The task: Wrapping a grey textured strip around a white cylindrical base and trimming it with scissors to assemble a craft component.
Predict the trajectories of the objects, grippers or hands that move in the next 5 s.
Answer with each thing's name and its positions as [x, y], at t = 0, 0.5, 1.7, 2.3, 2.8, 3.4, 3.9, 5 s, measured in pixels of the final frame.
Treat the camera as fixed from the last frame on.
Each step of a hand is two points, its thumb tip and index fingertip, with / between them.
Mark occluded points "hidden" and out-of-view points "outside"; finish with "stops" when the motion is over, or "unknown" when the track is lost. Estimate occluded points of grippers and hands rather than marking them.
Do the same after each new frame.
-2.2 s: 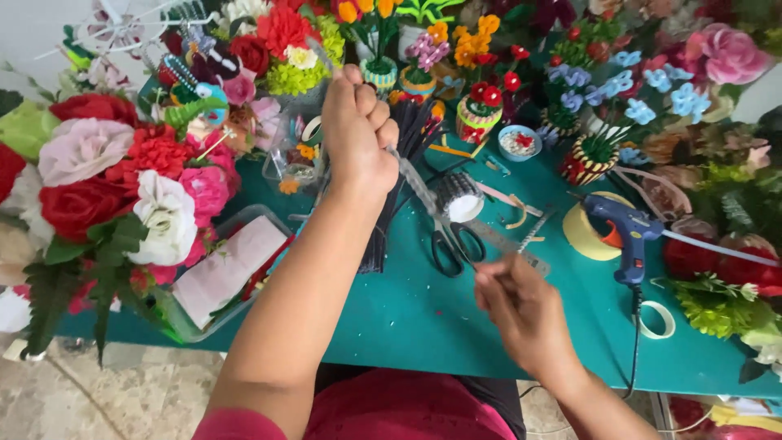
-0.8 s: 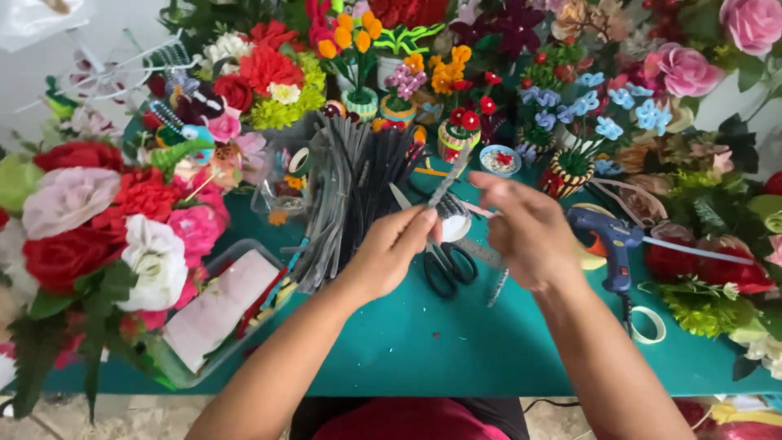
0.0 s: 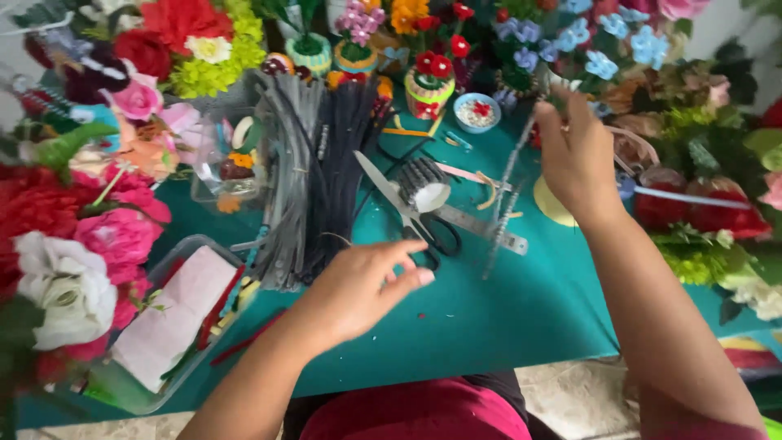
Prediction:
white cylinder with grey wrapping: [424, 186] [424, 186] [451, 167] [410, 170] [403, 177] [413, 163] stops
twisted grey pipe cleaner strip: [518, 153] [488, 182] [488, 182] [488, 182] [488, 143] [395, 173] [343, 150] [341, 133]
left hand: [424, 274]/[428, 246] [416, 421]/[441, 365] [450, 149]/[442, 147] [404, 156]/[386, 128] [431, 197]/[404, 153] [381, 161]/[372, 142] [263, 126]/[264, 113] [207, 117]/[205, 108]
right hand: [538, 111]/[547, 93] [297, 185]/[289, 159] [473, 205]/[471, 120] [496, 125]/[490, 111] [500, 164]/[500, 158] [413, 189]/[407, 184] [409, 187]/[410, 172] [459, 154]/[454, 160]

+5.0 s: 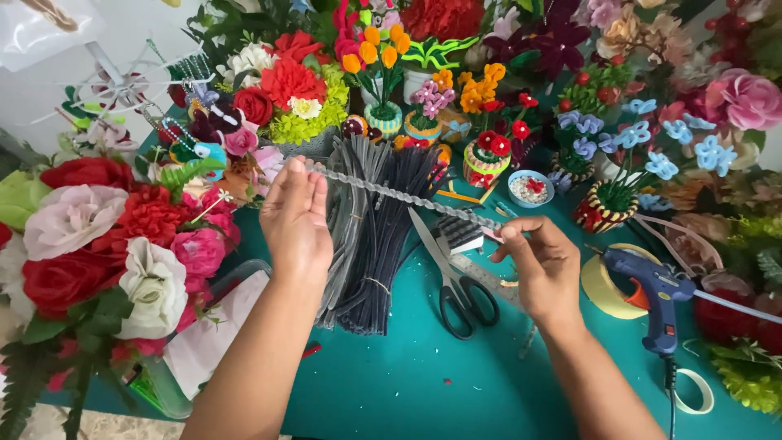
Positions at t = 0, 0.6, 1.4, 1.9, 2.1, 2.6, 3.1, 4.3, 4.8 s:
white cylinder with grey wrapping: [461, 232] [461, 232] [461, 232] [461, 232] [461, 232] [475, 235] [448, 215] [412, 228] [411, 228]
twisted grey pipe cleaner strip: [403, 196] [422, 189] [416, 193] [404, 186] [479, 229] [586, 177] [524, 217] [438, 254] [433, 255]
left hand: [295, 167]/[295, 159] [304, 167]/[306, 158] [288, 176]/[289, 165] [327, 186]/[336, 178] [445, 222]/[454, 208] [472, 255]/[480, 201] [486, 226]/[440, 201] [430, 242]/[403, 223] [430, 240]/[405, 220]
right hand: [508, 230]/[503, 234] [535, 212]/[535, 211] [545, 212]/[541, 215] [578, 218]/[586, 180] [479, 259]/[496, 222] [583, 210]/[550, 200] [534, 233]/[515, 214] [437, 258]/[435, 245] [436, 259]/[430, 245]

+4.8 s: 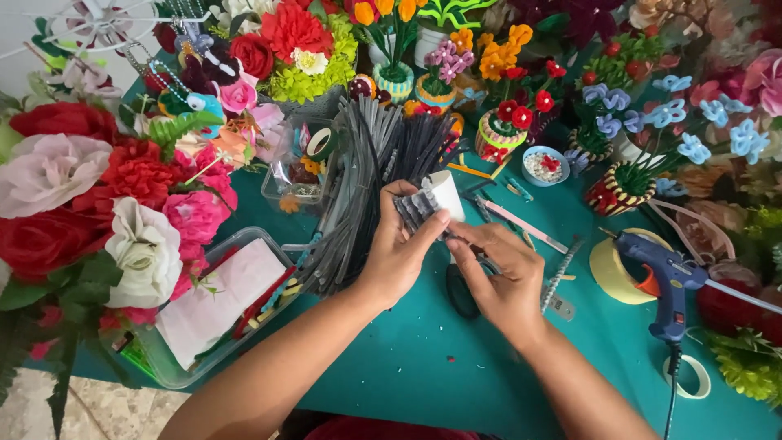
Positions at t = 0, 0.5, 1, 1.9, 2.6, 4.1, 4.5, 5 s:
white cylinder with grey wrapping: [429, 203] [433, 207] [441, 219] [435, 215] [422, 193] [356, 174] [400, 195] [401, 195]
twisted grey pipe cleaner strip: [450, 232] [448, 237] [467, 310] [446, 315] [433, 235] [452, 81] [519, 155] [519, 171]
black-handled scissors: [458, 285] [458, 285] [458, 285] [458, 285] [458, 285] [483, 251] [459, 245] [460, 244]
left hand: [449, 217]/[421, 194] [447, 217]/[425, 197] [457, 239]/[438, 210] [451, 238]/[429, 204] [433, 204]/[406, 178] [356, 168]/[341, 150] [411, 201]/[388, 173] [413, 201]/[389, 174]
right hand: [454, 237]/[450, 222] [445, 243]/[448, 231] [464, 212]/[448, 206] [456, 228]/[450, 216] [448, 226]/[461, 245] [489, 312]/[475, 282] [457, 303]/[448, 282] [450, 288]/[453, 287]

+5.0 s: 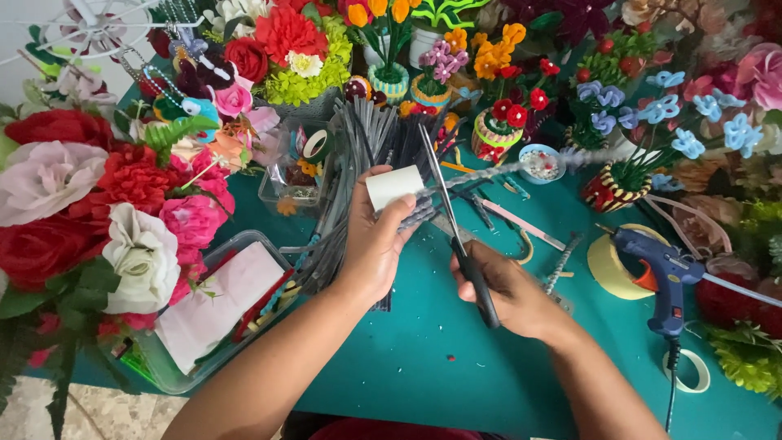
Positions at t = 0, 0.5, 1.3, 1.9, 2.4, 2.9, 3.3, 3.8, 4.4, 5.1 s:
white cylinder with grey wrapping: [398, 194] [398, 194] [394, 192] [386, 195] [401, 224] [430, 219] [435, 218] [420, 196] [393, 192] [401, 201]
twisted grey pipe cleaner strip: [513, 167] [534, 189] [465, 211] stops
black-handled scissors: [458, 242] [456, 248] [448, 252] [446, 271] stops
dark pipe cleaner piece: hidden hidden hidden hidden hidden [482, 202] [482, 202] [482, 202] [448, 187] [474, 135]
left hand: [410, 200]/[386, 174] [411, 198]/[386, 173] [406, 198]/[383, 171] [402, 205]/[371, 174] [439, 239]/[385, 211] [459, 245]/[423, 201] [456, 244]/[430, 189] [429, 205]/[406, 166] [391, 190]/[377, 170] [406, 198]/[383, 175]
right hand: [449, 286]/[452, 285] [448, 274]/[452, 293] [437, 274]/[446, 300] [448, 264]/[449, 256] [442, 237]/[451, 223] [457, 241]/[458, 236] [459, 246]/[458, 239] [505, 232]/[499, 226] [452, 192]/[454, 208] [477, 165]/[476, 158]

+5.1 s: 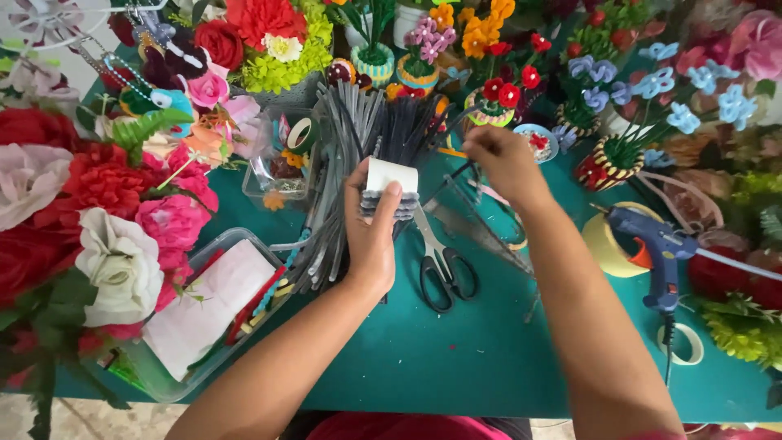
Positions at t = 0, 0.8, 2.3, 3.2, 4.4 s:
white cylinder with grey wrapping: [391, 189] [429, 206] [453, 258] [431, 206] [428, 209]
dark pipe cleaner piece: [464, 117] [455, 201] [488, 294] [447, 215] [449, 220]
left hand: [396, 187]/[371, 163] [451, 223]/[430, 170] [474, 272]/[468, 222] [424, 206]/[433, 192] [433, 207]/[425, 176]
right hand: [467, 148]/[466, 140] [466, 216]/[465, 209] [469, 229]/[459, 227] [465, 221]/[457, 213] [464, 220]/[453, 216]

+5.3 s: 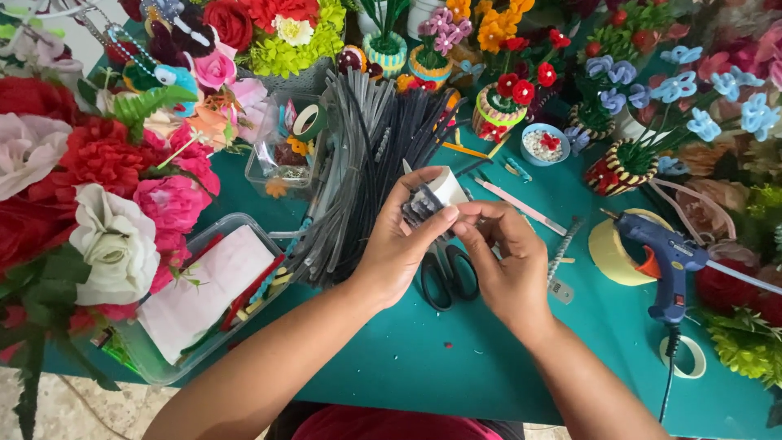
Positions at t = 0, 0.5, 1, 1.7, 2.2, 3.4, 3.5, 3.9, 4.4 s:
white cylinder with grey wrapping: [435, 202] [434, 201] [449, 221] [456, 228] [458, 228] [401, 172] [394, 168] [364, 163] [390, 175]
black-handled scissors: [441, 257] [441, 257] [441, 257] [441, 257] [441, 257] [441, 257] [443, 249] [450, 235] [464, 242]
dark pipe cleaner piece: [445, 210] [444, 209] [479, 278] [473, 283] [464, 261] [470, 167] [461, 153] [420, 120] [459, 152]
left hand: [455, 214]/[440, 170] [450, 214]/[435, 173] [467, 239]/[460, 185] [471, 246]/[465, 188] [470, 253]/[468, 186] [420, 180]/[397, 145] [409, 174]/[386, 144] [376, 160]/[351, 146] [412, 179]/[380, 154]
right hand: [458, 224]/[458, 205] [458, 227]/[461, 206] [480, 220]/[476, 216] [472, 231]/[467, 215] [474, 243]/[470, 241] [481, 226]/[472, 226] [447, 261]/[459, 253] [459, 278]/[474, 264] [460, 288]/[451, 262]

